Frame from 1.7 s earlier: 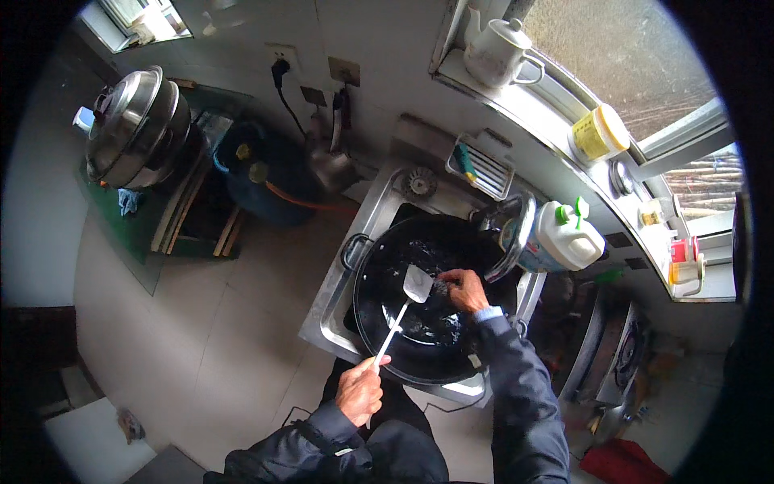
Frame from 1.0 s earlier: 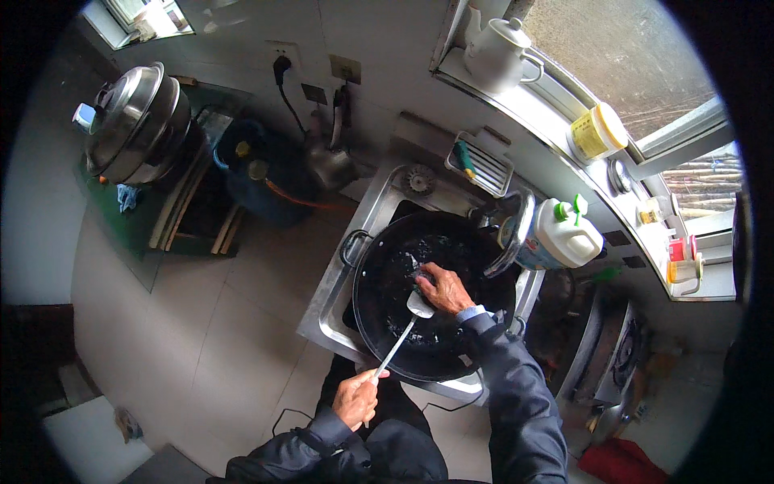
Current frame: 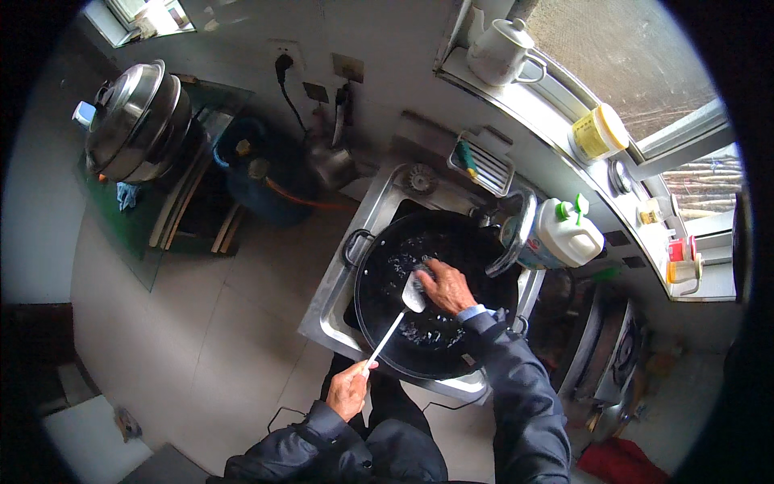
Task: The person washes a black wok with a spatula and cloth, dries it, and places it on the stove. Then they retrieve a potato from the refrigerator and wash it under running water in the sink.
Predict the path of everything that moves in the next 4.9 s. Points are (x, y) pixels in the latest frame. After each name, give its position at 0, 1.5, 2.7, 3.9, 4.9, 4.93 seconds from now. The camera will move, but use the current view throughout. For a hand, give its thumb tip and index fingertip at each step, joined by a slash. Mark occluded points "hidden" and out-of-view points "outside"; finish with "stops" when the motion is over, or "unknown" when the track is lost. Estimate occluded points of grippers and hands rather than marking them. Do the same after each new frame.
steel wool scrubber: (422, 272) (449, 285) (424, 312) (436, 315) (460, 263) (459, 272)
left hand: (368, 370)/(376, 365) (363, 359)/(375, 358) (366, 351)/(378, 355) (370, 345)/(379, 342) (361, 363)/(367, 354) (360, 362)/(366, 354)
right hand: (419, 275)/(425, 263) (450, 287)/(445, 267) (427, 317)/(424, 299) (437, 318)/(435, 297) (461, 280)/(457, 261) (458, 287)/(453, 268)

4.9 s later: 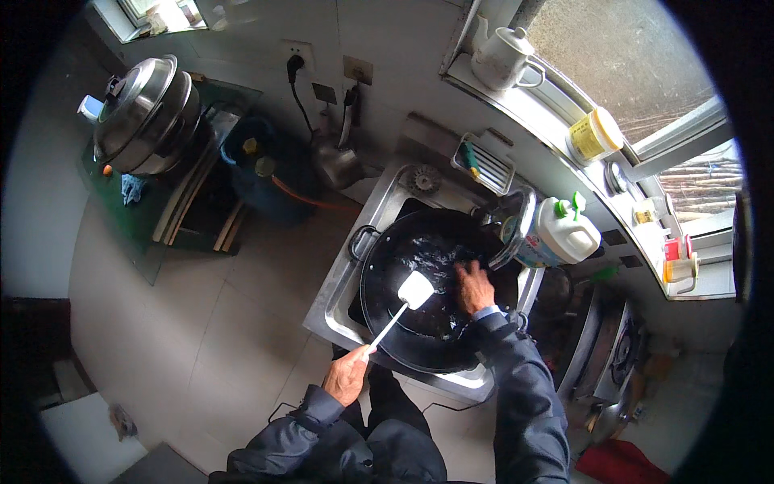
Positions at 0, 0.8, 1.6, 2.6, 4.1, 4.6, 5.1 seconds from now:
metal spatula: (398, 315) (397, 322) (397, 317) (407, 261) (556, 391) (569, 362) (581, 361)
steel wool scrubber: (461, 271) (410, 305) (423, 291) (445, 320) stops
left hand: (365, 357)/(370, 349) (365, 357)/(368, 349) (359, 352)/(362, 345) (348, 312)/(355, 311) (518, 425)/(522, 412) (452, 404)/(453, 398) (442, 401)/(443, 395)
right hand: (459, 286)/(454, 268) (421, 311)/(406, 295) (434, 295)/(422, 278) (449, 333)/(447, 309) (540, 397)/(541, 391) (563, 380)/(563, 377) (570, 379)/(582, 369)

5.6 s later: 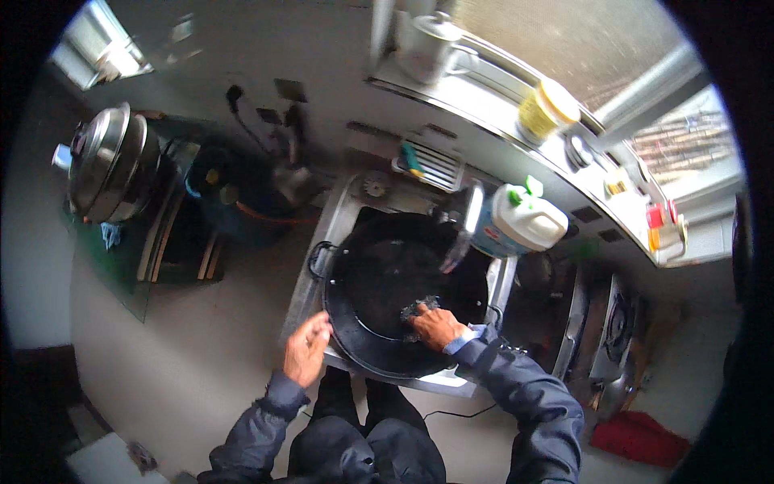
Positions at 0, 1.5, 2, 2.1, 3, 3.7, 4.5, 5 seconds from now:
steel wool scrubber: (420, 312) (426, 272) (428, 307) (429, 285) (416, 244) (463, 300) (423, 354) (403, 236)
left hand: (327, 333)/(326, 317) (324, 267)/(324, 252) stops
right hand: (422, 330)/(413, 322) (428, 283)/(416, 268) (429, 322)/(420, 313) (431, 302)/(424, 293) (412, 261)/(407, 242) (458, 313)/(455, 305) (425, 360)/(421, 354) (403, 258)/(397, 241)

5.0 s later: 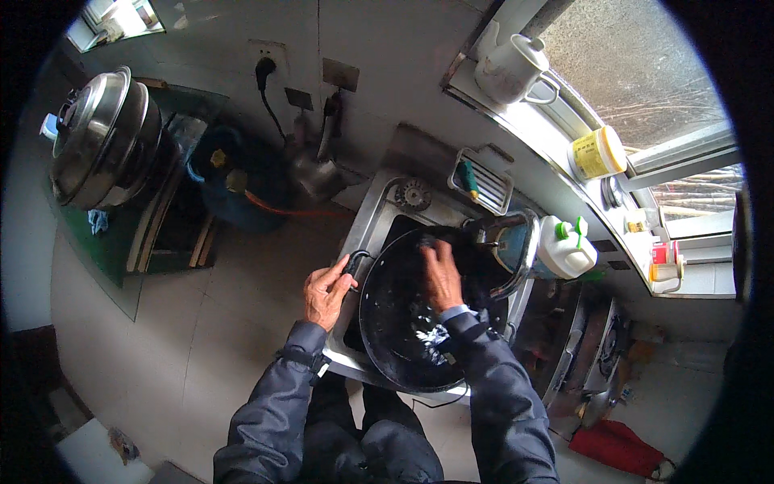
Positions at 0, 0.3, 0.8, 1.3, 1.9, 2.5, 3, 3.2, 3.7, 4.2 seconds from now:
steel wool scrubber: (431, 247) (393, 350) (440, 262) (439, 323) (439, 301) (453, 272) (383, 352) (458, 358) (408, 255) (454, 369)
right hand: (428, 269)/(425, 251) (401, 359)/(392, 347) (438, 278)/(428, 262) (438, 335)/(426, 328) (435, 315)/(427, 309) (453, 287)/(447, 269) (403, 361)/(383, 351) (463, 368)/(450, 365) (411, 278)/(400, 262) (459, 371)/(450, 364)

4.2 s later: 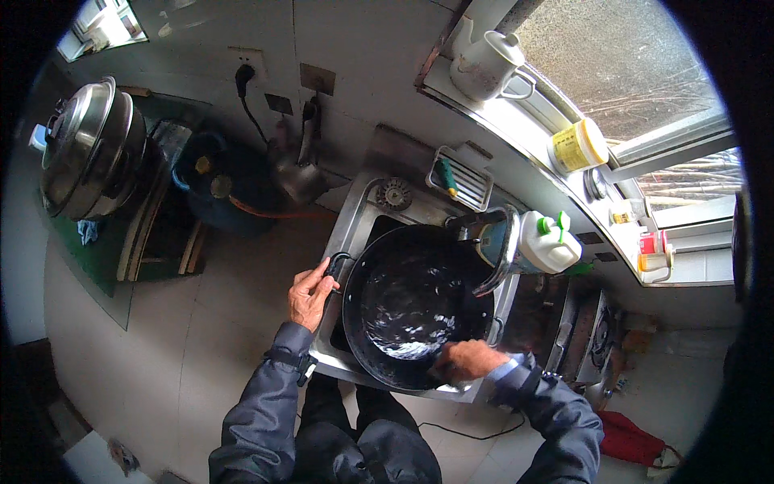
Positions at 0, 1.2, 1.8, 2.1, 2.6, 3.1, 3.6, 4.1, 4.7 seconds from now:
steel wool scrubber: (443, 367) (455, 274) (437, 333) (446, 254) (392, 361) (444, 255) (395, 363) (430, 264) (430, 297)
right hand: (447, 369)/(438, 362) (449, 287)/(443, 273) (437, 334)/(427, 332) (438, 265)/(436, 251) (401, 371)/(388, 359) (440, 268)/(435, 253) (408, 370)/(392, 359) (428, 278)/(421, 266) (426, 305)/(418, 301)

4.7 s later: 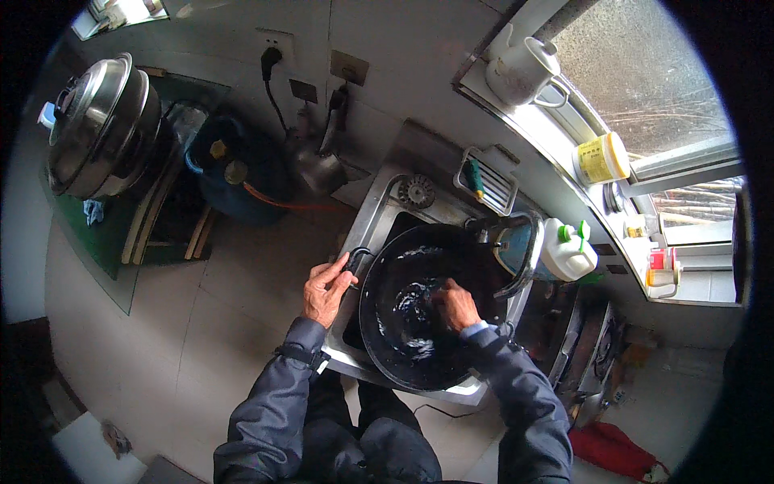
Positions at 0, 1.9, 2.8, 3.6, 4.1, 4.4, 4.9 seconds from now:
steel wool scrubber: (443, 296) (556, 305) (503, 194) stops
black wok: (433, 306) (434, 307) (427, 305) (428, 346) (442, 363) (447, 366) (450, 365)
left hand: (349, 276)/(347, 256) (348, 272)/(348, 252) (343, 256)/(346, 254) (324, 295)/(334, 301) (328, 320)/(341, 334) (328, 330)/(339, 344) (331, 329)/(342, 342)
right hand: (439, 305)/(431, 301) (556, 319)/(564, 312) (501, 332)/(503, 324) (509, 337)/(504, 337) (514, 334)/(510, 339) (520, 332)/(517, 337) (520, 331)/(517, 337)

